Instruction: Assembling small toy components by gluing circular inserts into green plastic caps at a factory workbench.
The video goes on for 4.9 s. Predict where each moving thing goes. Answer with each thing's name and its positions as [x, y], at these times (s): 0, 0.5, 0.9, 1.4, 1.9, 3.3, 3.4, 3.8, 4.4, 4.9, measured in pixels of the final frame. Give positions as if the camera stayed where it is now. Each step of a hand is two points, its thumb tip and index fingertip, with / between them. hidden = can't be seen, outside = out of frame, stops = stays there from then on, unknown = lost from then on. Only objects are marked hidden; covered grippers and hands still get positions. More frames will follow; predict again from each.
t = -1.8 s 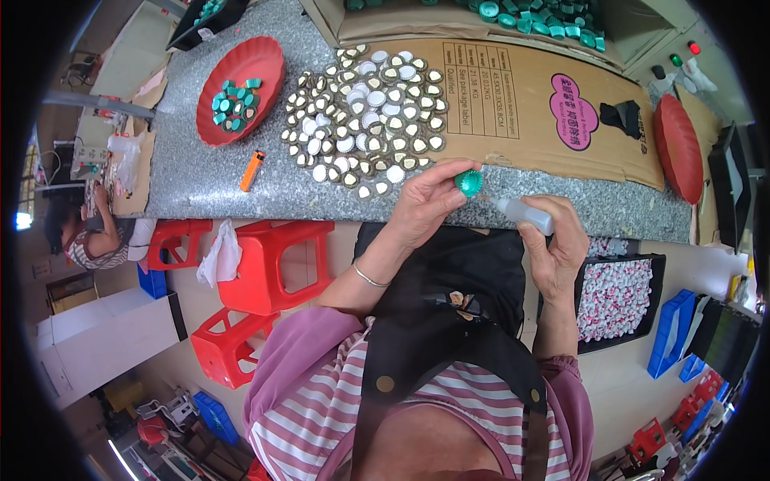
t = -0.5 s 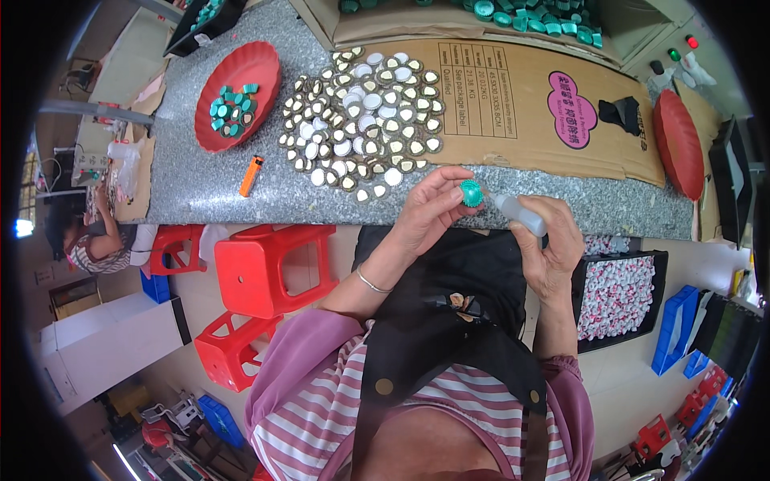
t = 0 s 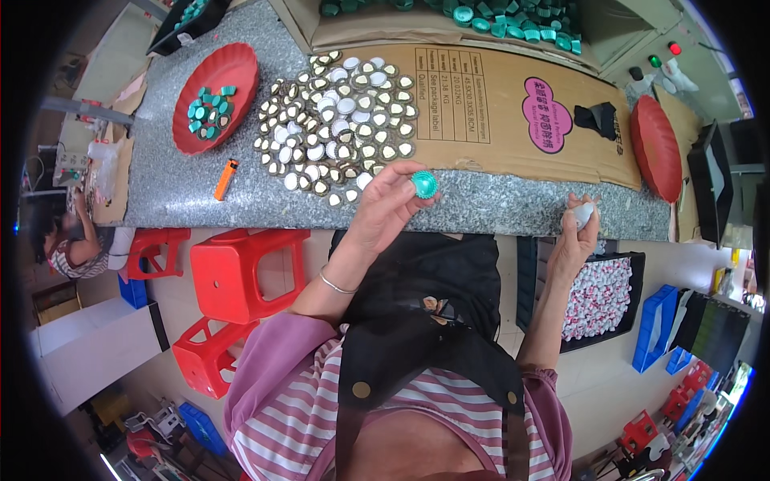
green plastic cap: [423, 184] [362, 164] [361, 180] [389, 182] [407, 183] [444, 197] stops
round gold-rimmed insert: hidden hidden [420, 151] [448, 147] [455, 153] [456, 197] [456, 197] [454, 199] [454, 201] [450, 204]
left hand: [410, 184]/[422, 167] [347, 169]/[354, 148] [345, 184]/[358, 162] [374, 188]/[387, 165] [393, 192]/[405, 166] [439, 208]/[445, 179] [439, 208]/[446, 179] [438, 210]/[445, 182] [439, 214]/[446, 186] [437, 213]/[445, 192]
right hand: [568, 212]/[580, 203] [532, 218]/[546, 212] [433, 154]/[425, 142] [451, 156]/[449, 139] [458, 163]/[455, 145] [457, 211]/[466, 186] [457, 210]/[465, 185] [454, 211]/[464, 186] [453, 214]/[463, 190] [451, 216]/[455, 193]

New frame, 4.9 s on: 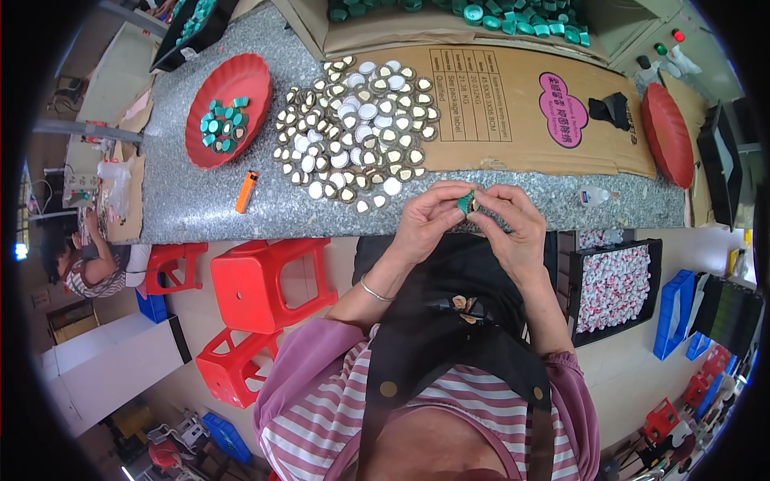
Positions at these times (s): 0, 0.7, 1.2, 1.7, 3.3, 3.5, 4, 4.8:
small translucent glue bottle: [594, 196] [594, 196] [594, 196] [594, 196] [538, 199] [536, 196] [541, 196] [547, 184]
green plastic cap: [466, 203] [463, 201] [455, 201] [407, 174] hidden hidden hidden hidden
round gold-rimmed insert: [474, 204] [465, 205] [457, 205] [408, 176] hidden hidden hidden hidden
green plastic cap: hidden hidden hidden hidden hidden hidden outside [483, 87]
left hand: [461, 214]/[468, 193] [462, 207]/[469, 190] [455, 203]/[463, 183] [414, 184]/[414, 154] [369, 15]/[359, 6] [388, 12]/[375, 7] [426, 0]/outside [490, 102]/[489, 71]
right hand: [475, 216]/[479, 194] [472, 211]/[479, 194] [471, 215]/[470, 200] [581, 215]/[614, 209] [522, 198]/[530, 183] [517, 198]/[524, 184] [522, 195]/[529, 181] [522, 183]/[532, 165]

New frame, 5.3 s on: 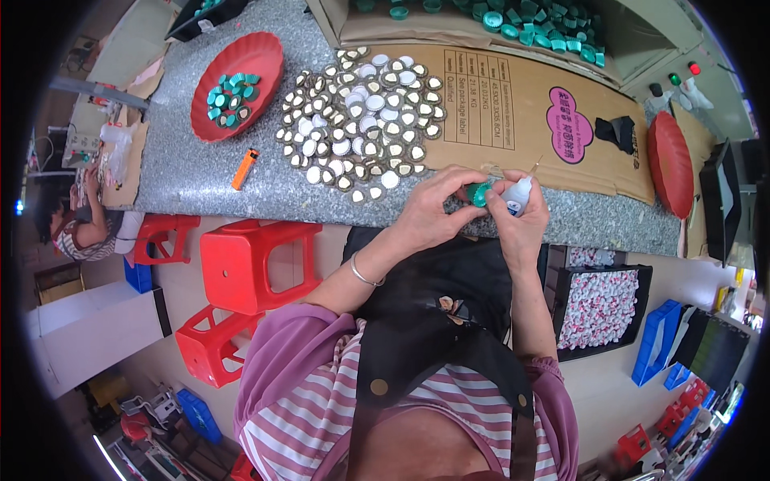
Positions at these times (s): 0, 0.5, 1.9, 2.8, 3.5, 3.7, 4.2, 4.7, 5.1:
small translucent glue bottle: [517, 195] [520, 196] [533, 229] [528, 229] [526, 233] [527, 233] [528, 231] [531, 230] [575, 228]
left hand: [477, 210]/[484, 181] [458, 193]/[469, 175] [457, 192]/[472, 171] [462, 202]/[480, 178] [459, 201]/[474, 173] [461, 202]/[472, 173] [465, 201]/[476, 182] [462, 197]/[477, 189] [455, 190]/[470, 183]
right hand: [490, 192]/[505, 175] [492, 197]/[506, 177] [523, 238]/[542, 215] [513, 236]/[533, 214] [514, 238]/[527, 218] [515, 238]/[529, 218] [514, 234]/[529, 217] [515, 235]/[531, 216] [559, 239]/[581, 228]

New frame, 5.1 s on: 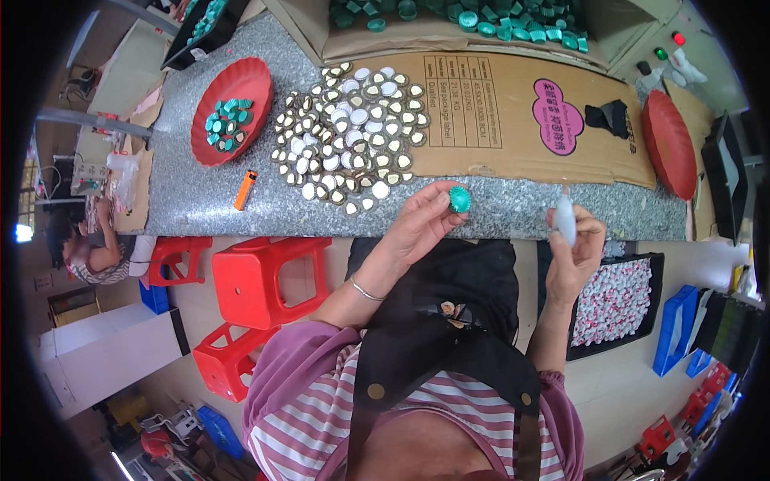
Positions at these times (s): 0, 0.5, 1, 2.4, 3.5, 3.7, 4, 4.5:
small translucent glue bottle: [565, 220] [577, 197] stops
green plastic cap: [460, 200] [414, 189] [375, 196] [455, 196] [460, 205] [459, 205] [455, 203] [450, 205]
round gold-rimmed insert: hidden [413, 138] [413, 138] [467, 201] [466, 207] [463, 207] [458, 206] [450, 209]
left hand: [443, 194]/[459, 186] [396, 190]/[411, 173] [359, 197]/[374, 178] [448, 203]/[456, 180] [456, 218]/[464, 192] [454, 217]/[463, 192] [458, 215]/[468, 191] [446, 205]/[458, 193]
right hand: [553, 234]/[575, 220] [568, 197]/[583, 186] [431, 148]/[433, 131] [476, 217]/[481, 193] [471, 220]/[476, 198] [469, 221]/[471, 200] [465, 219]/[464, 204] [456, 217]/[464, 202]

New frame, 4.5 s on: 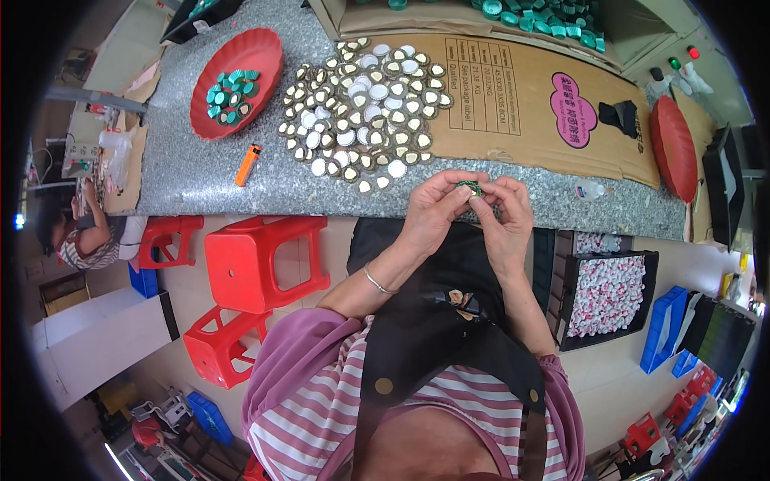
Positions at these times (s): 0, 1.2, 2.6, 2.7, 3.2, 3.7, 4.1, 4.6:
small translucent glue bottle: [590, 189] [590, 189] [591, 193] [590, 190] [602, 198] [596, 192] [598, 197] [551, 160]
green plastic cap: [469, 188] [481, 196] [425, 165] [418, 161] [243, 95] hidden hidden hidden
round gold-rimmed insert: [472, 191] [482, 198] [423, 167] [415, 163] [243, 97] hidden hidden hidden
green plastic cap: [397, 4] [397, 4] [397, 4] [397, 4] [397, 4] [397, 4] [400, 6] [492, 150]
left hand: [466, 188]/[478, 176] [480, 206]/[493, 175] [429, 180]/[429, 149] [422, 178]/[423, 144] [246, 105]/[238, 90] [374, 75]/[370, 72] [403, 11]/[393, 2] [494, 167]/[495, 125]
right hand: [474, 200]/[483, 186] [485, 195]/[488, 186] [577, 194]/[613, 187] [578, 191]/[608, 183] [599, 200]/[610, 192] [589, 190]/[599, 181] [582, 197]/[593, 187] [523, 167]/[542, 143]

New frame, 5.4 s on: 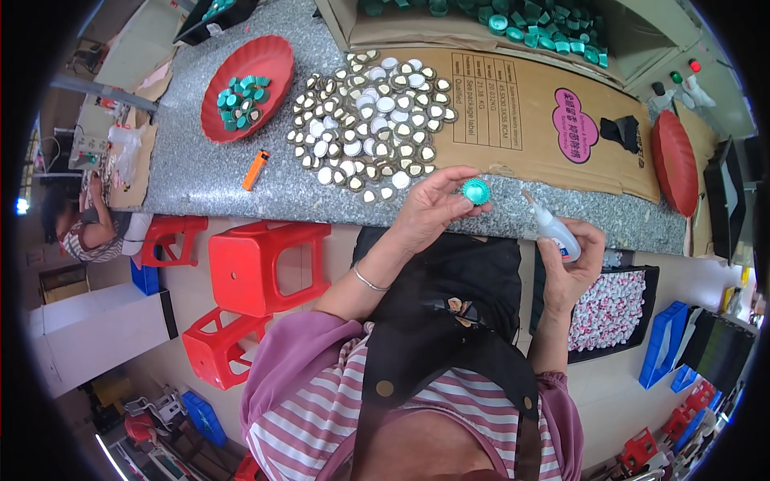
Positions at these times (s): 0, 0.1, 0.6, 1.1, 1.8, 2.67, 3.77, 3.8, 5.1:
small translucent glue bottle: [556, 233] [558, 238] [539, 237] [533, 235] [531, 232] [533, 235] [529, 236] [529, 236] [588, 214]
green plastic cap: [476, 191] [474, 188] [478, 189] [481, 195] [481, 197] [478, 192] [480, 199] [480, 200] [380, 156]
left hand: [469, 202]/[478, 173] [468, 201]/[476, 171] [474, 205]/[478, 172] [476, 214]/[477, 179] [477, 217]/[477, 182] [476, 211]/[478, 178] [472, 212]/[482, 178] [471, 213]/[482, 178] [383, 174]/[375, 139]
right hand: [540, 241]/[566, 228] [540, 244]/[568, 230] [525, 245]/[546, 222] [517, 242]/[537, 222] [516, 240]/[535, 220] [519, 241]/[537, 221] [517, 242]/[532, 222] [518, 242]/[532, 223] [489, 204]/[492, 190]

